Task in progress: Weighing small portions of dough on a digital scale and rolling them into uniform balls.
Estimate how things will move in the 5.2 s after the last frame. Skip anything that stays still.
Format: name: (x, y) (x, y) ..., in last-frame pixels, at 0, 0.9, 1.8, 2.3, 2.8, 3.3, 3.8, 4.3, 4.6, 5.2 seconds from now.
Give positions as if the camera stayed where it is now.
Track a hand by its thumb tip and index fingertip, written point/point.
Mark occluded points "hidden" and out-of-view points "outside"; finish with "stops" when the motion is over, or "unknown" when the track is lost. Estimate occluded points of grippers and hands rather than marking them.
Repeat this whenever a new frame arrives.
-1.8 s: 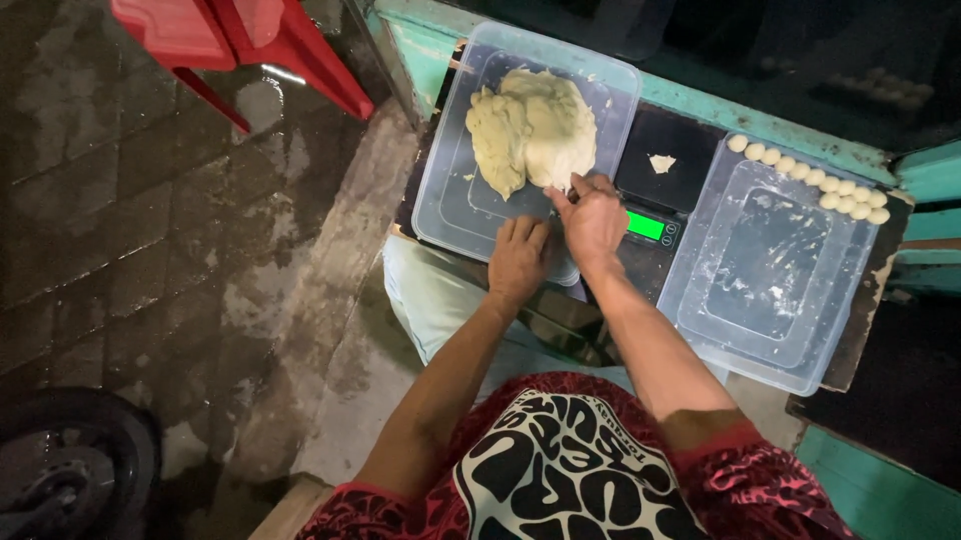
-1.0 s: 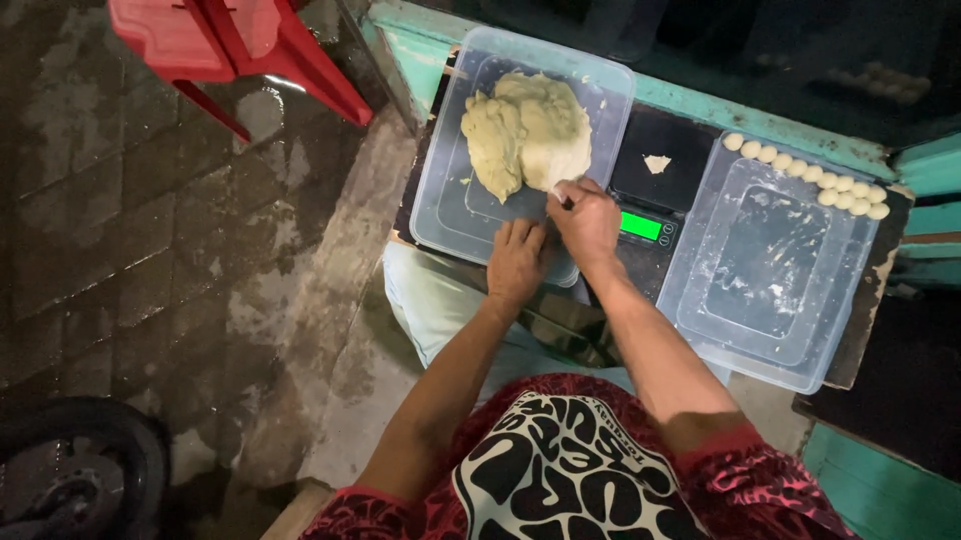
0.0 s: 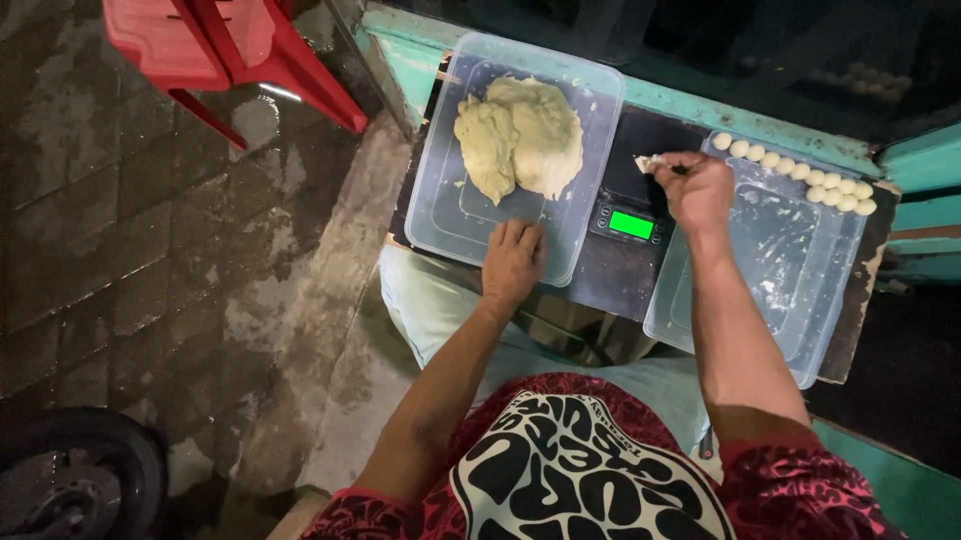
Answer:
left hand: (542, 240)/(541, 234) (541, 240)/(540, 236) (538, 242)/(541, 234) (510, 210)/(481, 203) (508, 203)/(486, 202) (495, 203)/(488, 200) (527, 229)/(526, 225) (636, 178)/(634, 174) (643, 169)/(641, 171) (634, 153)/(640, 151)
right hand: (651, 170)/(655, 161) (656, 165)/(661, 159) (617, 260)/(608, 269) (610, 259)/(600, 273) stops

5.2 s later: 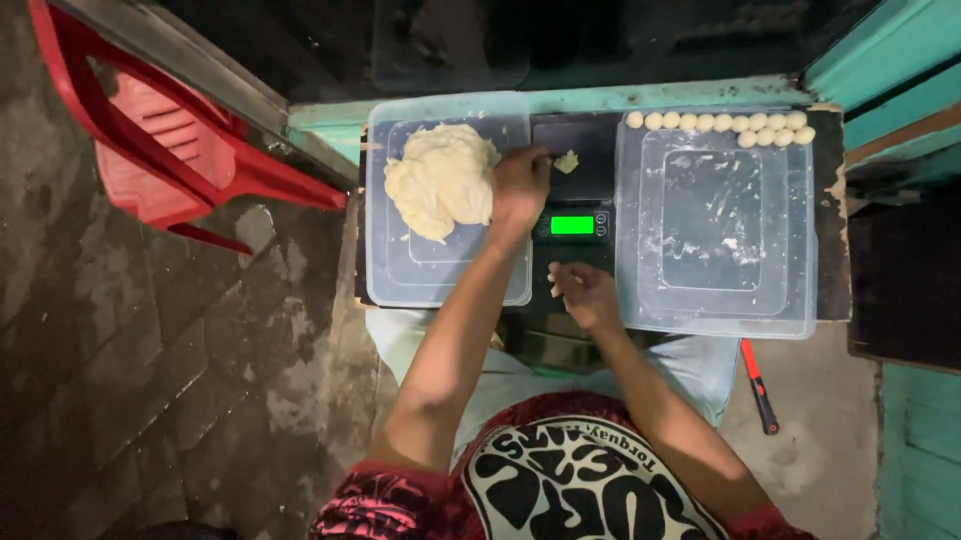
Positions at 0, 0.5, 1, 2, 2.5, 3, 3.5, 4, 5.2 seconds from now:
left hand: (544, 159)/(551, 155) (448, 263)/(420, 265) (446, 248)/(427, 248) (456, 250)/(451, 250) (544, 181)/(545, 170) (557, 159)/(560, 158) (520, 207)/(517, 197) (427, 356)/(480, 412) (458, 257)/(456, 275)
right hand: (554, 265)/(550, 278) (552, 266)/(548, 277) (551, 268)/(548, 277) (552, 266)/(549, 277) (553, 266)/(551, 276) (552, 266)/(549, 278) (557, 271)/(549, 280) (550, 265)/(550, 281) (497, 227)/(503, 216)

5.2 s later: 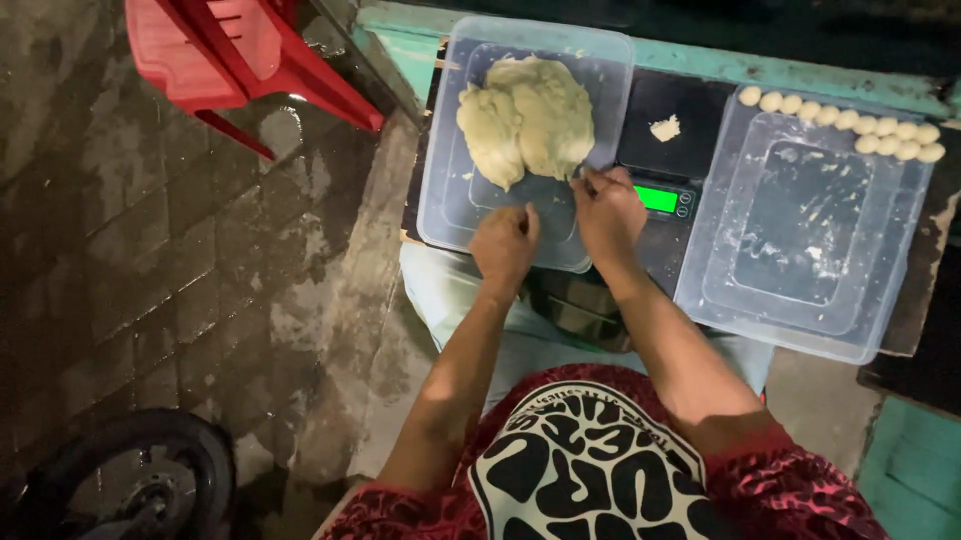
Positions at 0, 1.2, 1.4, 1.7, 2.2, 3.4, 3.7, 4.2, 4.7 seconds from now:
left hand: (529, 207)/(522, 227) (525, 207)/(523, 225) (524, 207)/(524, 226) (525, 208)/(524, 224) (525, 209)/(524, 226) (529, 210)/(525, 231) (533, 206)/(527, 227) (671, 146)/(654, 116) (665, 142)/(659, 136)
right hand: (574, 183)/(583, 173) (652, 158)/(642, 152) (684, 131)/(677, 124) (673, 133)/(684, 127) (677, 128)/(681, 123) (598, 301)/(607, 324) (589, 312)/(604, 330) (598, 311)/(613, 334) (658, 311)/(652, 331)

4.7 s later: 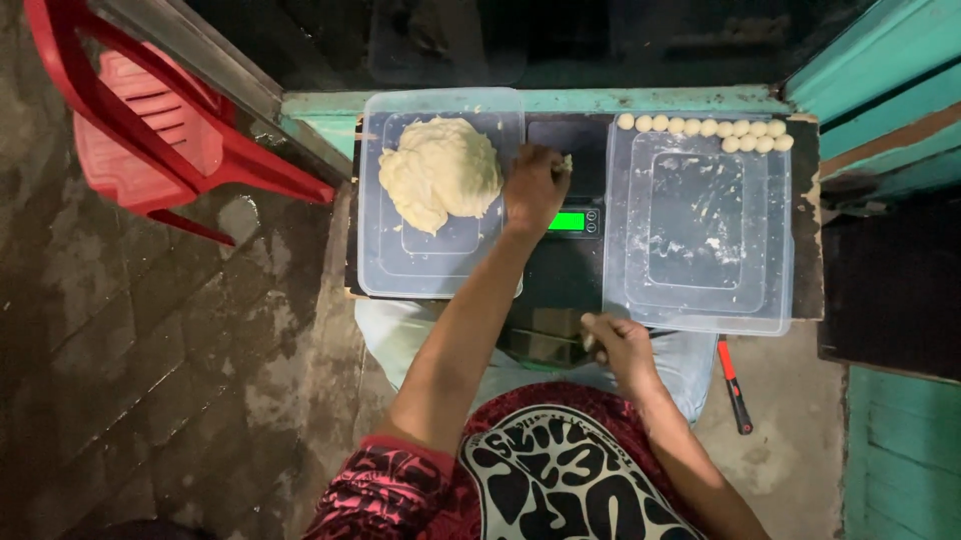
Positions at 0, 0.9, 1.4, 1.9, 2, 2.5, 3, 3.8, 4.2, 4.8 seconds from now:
small dough portion: (565, 164) (564, 200) (578, 239) (580, 241) (573, 224) (576, 160) (576, 168) stops
tiny dough scrap: hidden hidden hidden (596, 262) (603, 268) (582, 310) (584, 302) (569, 298) (562, 296) (553, 295)
left hand: (564, 170)/(559, 166) (565, 200)/(556, 184) (579, 242)/(574, 224) (583, 249)/(578, 229) (577, 230)/(571, 213) (580, 163)/(577, 151) (573, 177)/(569, 165) (562, 302)/(560, 292) (549, 293)/(544, 290) (544, 293)/(545, 287)
right hand: (586, 319)/(586, 339) (598, 282)/(604, 269) (588, 256)/(598, 241) (594, 265)/(595, 260) (601, 270)/(599, 269) (590, 317)/(588, 313) (589, 304)/(588, 304) (571, 301)/(568, 311) (565, 304)/(562, 299) (573, 300)/(564, 304)

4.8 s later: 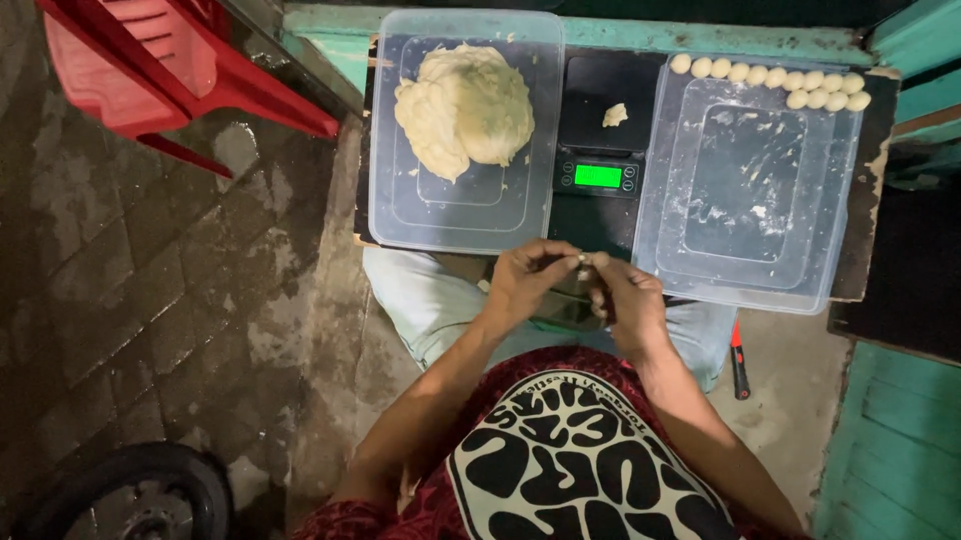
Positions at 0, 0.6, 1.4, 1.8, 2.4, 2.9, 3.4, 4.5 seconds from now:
tiny dough scrap: (583, 260) (583, 269) (581, 263) (587, 265) (589, 258) (597, 216) (628, 129) hidden
left hand: (576, 258)/(577, 252) (577, 270)/(578, 258) (571, 267)/(573, 253) (560, 256)/(563, 248) (445, 159)/(441, 142) (465, 221)/(447, 194) (472, 223)/(463, 207) (473, 208)/(471, 204)
right hand: (602, 266)/(592, 269) (593, 267)/(590, 268) (579, 273)/(583, 266) (592, 267)/(589, 265) (610, 255)/(608, 278) (612, 219)/(596, 219) (627, 125)/(633, 122) (506, 168)/(510, 161)

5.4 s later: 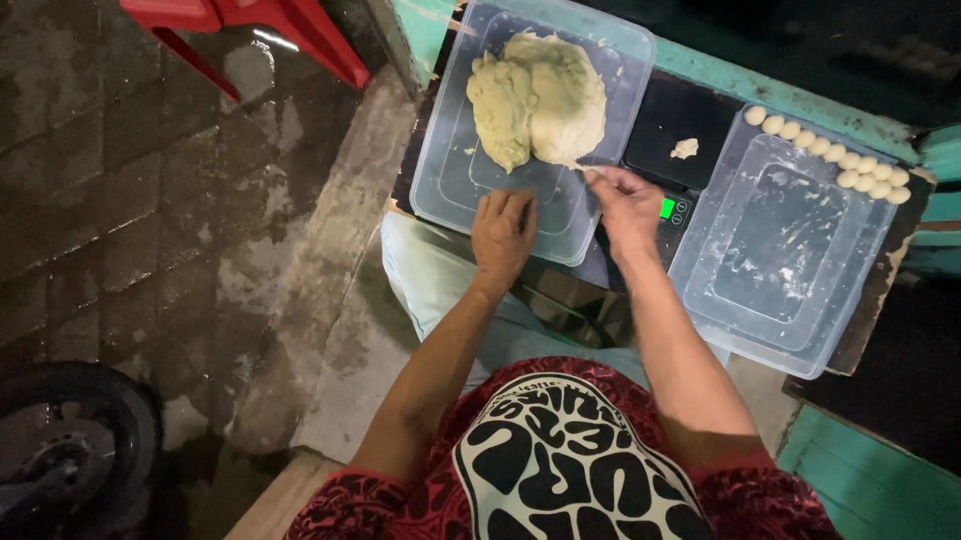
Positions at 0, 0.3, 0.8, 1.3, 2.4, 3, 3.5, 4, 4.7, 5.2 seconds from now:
small dough portion: (685, 148) (685, 148) (685, 148) (685, 148) (685, 148) (687, 151) (689, 262) (622, 295) (622, 297) (614, 297)
left hand: (533, 202)/(531, 200) (532, 202)/(531, 201) (533, 205)/(532, 204) (535, 205)/(535, 203) (596, 187)/(590, 188) (688, 160)/(687, 148) (697, 265)/(697, 255) (627, 307)/(616, 289) stops
right hand: (587, 172)/(593, 170) (657, 172)/(651, 169) (697, 147)/(700, 149) (697, 151)/(702, 145) (598, 302)/(595, 309) (643, 303)/(634, 304) (681, 291)/(707, 267) (617, 307)/(632, 296) (627, 311)/(631, 304) (630, 307)/(632, 301)

